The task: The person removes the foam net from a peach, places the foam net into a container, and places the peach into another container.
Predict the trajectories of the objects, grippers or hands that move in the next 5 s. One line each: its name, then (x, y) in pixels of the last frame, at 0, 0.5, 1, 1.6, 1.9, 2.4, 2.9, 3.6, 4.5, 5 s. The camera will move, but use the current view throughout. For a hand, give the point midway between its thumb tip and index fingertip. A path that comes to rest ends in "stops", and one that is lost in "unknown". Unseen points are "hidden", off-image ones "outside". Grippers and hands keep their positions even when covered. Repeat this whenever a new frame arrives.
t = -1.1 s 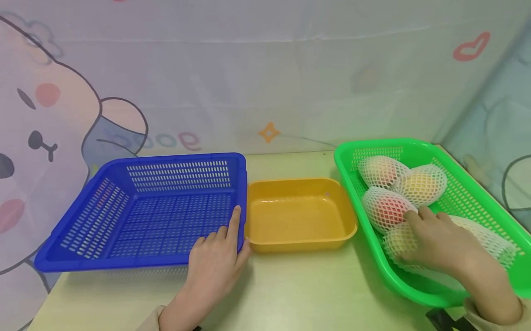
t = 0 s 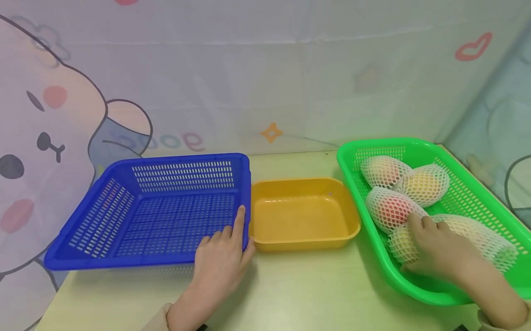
yellow peach: (408, 245) (408, 245) (411, 244) (417, 244) (419, 243) (422, 244) (418, 233) (405, 229) (383, 232) (371, 233)
white foam net: (406, 246) (406, 246) (409, 244) (415, 244) (417, 243) (419, 244) (416, 233) (403, 229) (381, 232) (369, 233)
right hand: (395, 246) (396, 245) (399, 237) (401, 238) (402, 237) (403, 239) (400, 228) (386, 224) (362, 223) (354, 225)

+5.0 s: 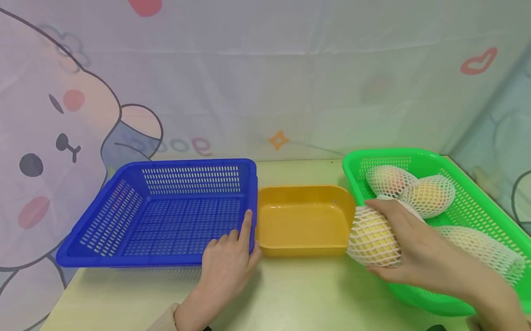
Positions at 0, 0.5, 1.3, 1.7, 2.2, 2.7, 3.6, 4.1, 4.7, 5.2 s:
yellow peach: (376, 240) (366, 242) (348, 251) (342, 256) (338, 258) (329, 265) (322, 269) (319, 274) (314, 282) (312, 283)
white foam net: (373, 240) (363, 242) (345, 251) (339, 256) (336, 258) (328, 264) (321, 269) (319, 274) (315, 282) (315, 282)
left hand: (253, 222) (254, 223) (257, 227) (258, 231) (265, 235) (272, 240) (294, 260) (295, 264) (297, 272) (298, 275)
right hand: (358, 232) (347, 235) (331, 239) (327, 247) (325, 247) (317, 254) (310, 260) (308, 264) (306, 268) (305, 271)

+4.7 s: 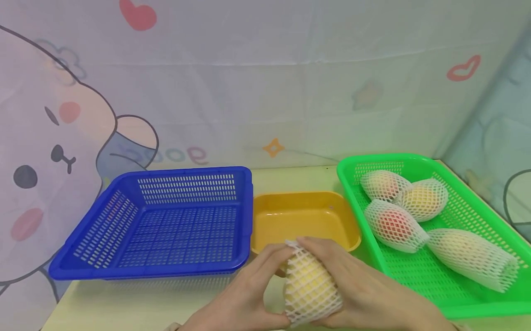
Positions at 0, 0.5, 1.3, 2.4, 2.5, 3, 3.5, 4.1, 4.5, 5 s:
yellow peach: (310, 288) (308, 289) (300, 271) (295, 265) (294, 265) (293, 263) (288, 260) (274, 247) (263, 237) (257, 229)
white foam net: (311, 288) (311, 288) (310, 272) (307, 265) (307, 265) (307, 261) (307, 258) (304, 247) (299, 240) (306, 226)
left hand: (293, 278) (294, 281) (283, 271) (279, 264) (279, 263) (278, 260) (276, 257) (266, 245) (255, 235) (252, 228)
right hand: (302, 273) (301, 276) (315, 261) (330, 258) (331, 258) (335, 256) (338, 253) (336, 248) (330, 245) (332, 226)

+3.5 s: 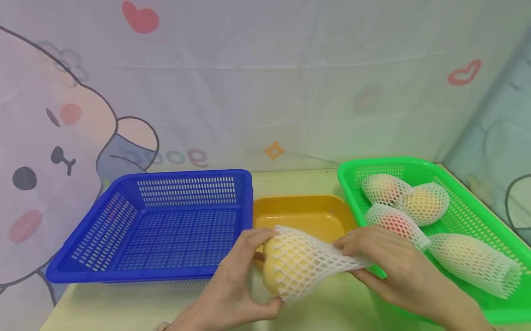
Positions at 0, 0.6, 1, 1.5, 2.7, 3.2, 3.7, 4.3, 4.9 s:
yellow peach: (289, 264) (273, 250) (261, 238) (260, 231) (234, 221) (227, 222) (224, 228) (226, 232) (226, 237)
white foam net: (308, 262) (304, 251) (299, 243) (307, 230) (295, 218) (291, 215) (290, 213) (283, 212) (276, 219)
left hand: (276, 261) (266, 249) (255, 239) (252, 231) (231, 218) (225, 217) (224, 222) (223, 226) (223, 230)
right hand: (339, 257) (337, 252) (331, 250) (333, 230) (311, 231) (302, 229) (297, 226) (287, 224) (278, 228)

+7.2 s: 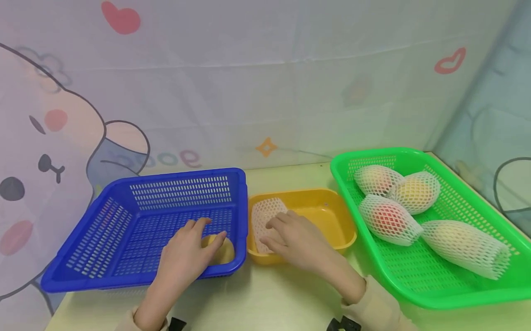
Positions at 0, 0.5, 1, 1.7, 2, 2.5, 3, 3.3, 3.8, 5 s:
left hand: (220, 223) (233, 226) (241, 227) (250, 232) (250, 234) (249, 236) stops
right hand: (262, 229) (264, 227) (266, 226) (280, 215) (287, 211) (307, 217) (328, 223) (337, 227) (355, 224) (370, 215)

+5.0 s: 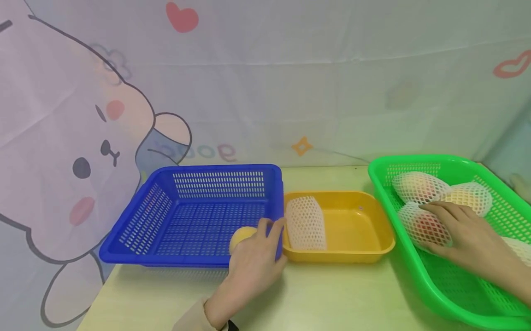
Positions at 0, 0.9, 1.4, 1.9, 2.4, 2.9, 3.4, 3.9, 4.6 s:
red peach in foam net: (427, 226) (425, 228) (424, 230) (424, 230) (427, 233) (434, 234) (437, 236) (444, 236) (451, 232)
right hand: (410, 222) (412, 226) (412, 230) (417, 229) (419, 232) (423, 232) (425, 236) (430, 235) (430, 231)

